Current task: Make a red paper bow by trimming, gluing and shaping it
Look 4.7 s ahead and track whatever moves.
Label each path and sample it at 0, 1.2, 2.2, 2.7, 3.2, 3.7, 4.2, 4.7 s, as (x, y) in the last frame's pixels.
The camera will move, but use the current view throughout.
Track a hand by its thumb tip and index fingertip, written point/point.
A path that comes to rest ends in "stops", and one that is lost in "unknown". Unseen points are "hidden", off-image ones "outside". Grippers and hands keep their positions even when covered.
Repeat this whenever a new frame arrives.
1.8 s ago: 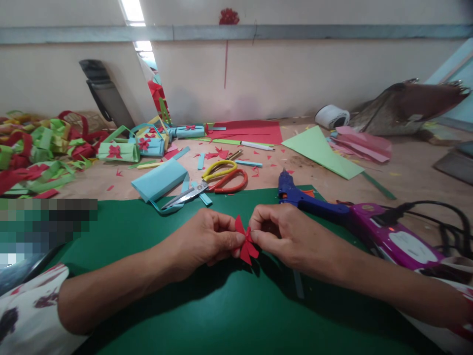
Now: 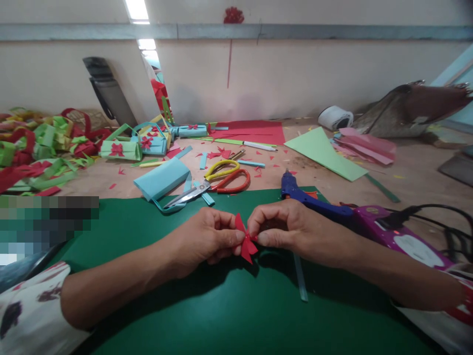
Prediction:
red paper bow: (247, 239) (250, 246) (252, 248) (252, 250) (247, 234) (252, 241) stops
left hand: (251, 237)/(243, 247) (256, 242)/(246, 255) (253, 247)/(251, 259) (255, 245)/(249, 260) (251, 229)/(249, 244) (256, 238)/(254, 254) (254, 243)/(254, 253) (256, 242)/(253, 256)
right hand: (257, 240)/(252, 242) (258, 242)/(254, 250) (263, 244)/(268, 258) (262, 242)/(267, 257) (249, 230)/(248, 231) (258, 239)/(258, 249) (261, 240)/(261, 249) (262, 239)/(260, 248)

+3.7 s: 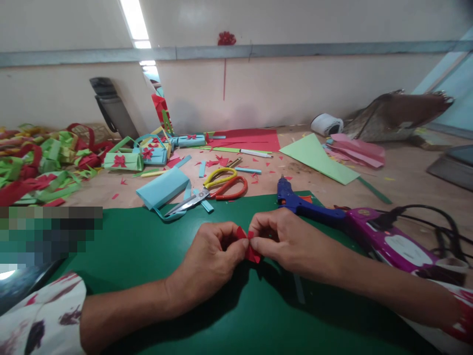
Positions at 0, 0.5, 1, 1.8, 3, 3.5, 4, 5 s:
red paper bow: (250, 246) (251, 247) (250, 246) (244, 239) (243, 234) (243, 233) (243, 235) (245, 238)
left hand: (254, 242)/(252, 258) (251, 246)/(251, 257) (253, 246)/(251, 259) (246, 238)/(242, 248) (245, 230)/(246, 243) (243, 228)/(241, 241) (245, 231)/(243, 245) (252, 235)/(249, 250)
right hand: (255, 243)/(256, 252) (258, 244)/(259, 252) (259, 243)/(257, 252) (253, 222)/(255, 233) (251, 230)/(252, 242) (253, 231)/(255, 240) (253, 232)/(254, 244) (254, 233)/(255, 246)

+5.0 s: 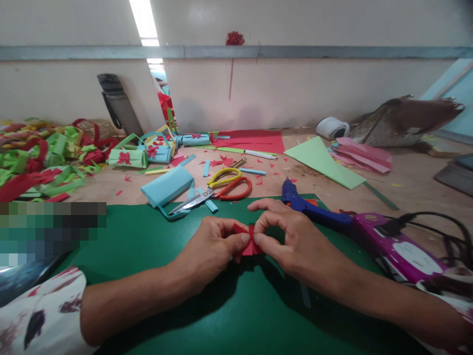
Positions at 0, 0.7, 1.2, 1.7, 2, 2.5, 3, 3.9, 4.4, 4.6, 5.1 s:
red paper bow: (251, 240) (250, 240) (249, 239) (246, 238) (241, 237) (244, 232) (249, 242) (248, 250) (247, 248) (248, 248) (247, 242)
left hand: (258, 237)/(255, 252) (254, 238)/(252, 252) (251, 239)/(250, 252) (250, 232)/(246, 248) (249, 231)/(245, 245) (249, 234)/(246, 248) (253, 236)/(252, 250) (253, 249)/(249, 256) (247, 247)/(245, 253) (250, 244)/(244, 252) (249, 241)/(242, 246)
right hand: (260, 235)/(260, 248) (259, 235)/(260, 248) (258, 235)/(259, 247) (274, 203)/(269, 203) (313, 185)/(306, 183) (246, 241)/(241, 209) (257, 235)/(242, 211) (257, 239)/(240, 215) (256, 238)/(243, 212) (259, 233)/(245, 209) (261, 237)/(252, 225)

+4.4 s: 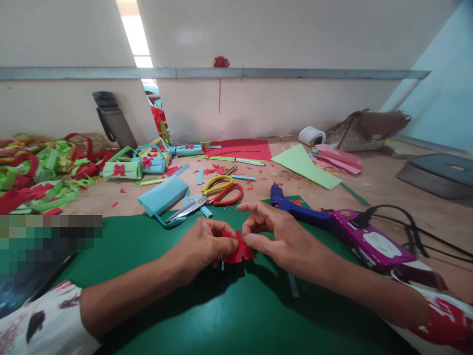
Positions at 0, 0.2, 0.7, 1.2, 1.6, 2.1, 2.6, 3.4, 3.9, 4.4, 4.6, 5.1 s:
right hand: (248, 237)/(235, 214) (250, 232)/(236, 211) (251, 235)/(243, 225) (247, 240)/(239, 214) (247, 238)/(237, 215) (247, 237)/(238, 222) (250, 241)/(250, 246) (251, 241)/(253, 251) (249, 240)/(251, 251) (249, 240)/(249, 251) (249, 239)/(248, 251) (248, 237)/(245, 244)

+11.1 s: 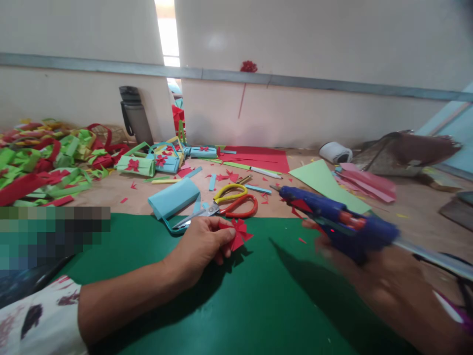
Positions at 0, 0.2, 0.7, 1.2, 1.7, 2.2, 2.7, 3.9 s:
red paper bow: (239, 234) (244, 238) (257, 256) (260, 258) (266, 264) (261, 270) stops
blue hot glue gun: hidden (307, 215) (302, 239) (306, 228) stops
left hand: (241, 230)/(237, 239) (245, 234)/(240, 242) (260, 252)/(251, 259) (261, 254)/(257, 262) (265, 258)/(264, 261) (263, 262)/(261, 280) (263, 264)/(265, 282) (264, 264)/(264, 284)

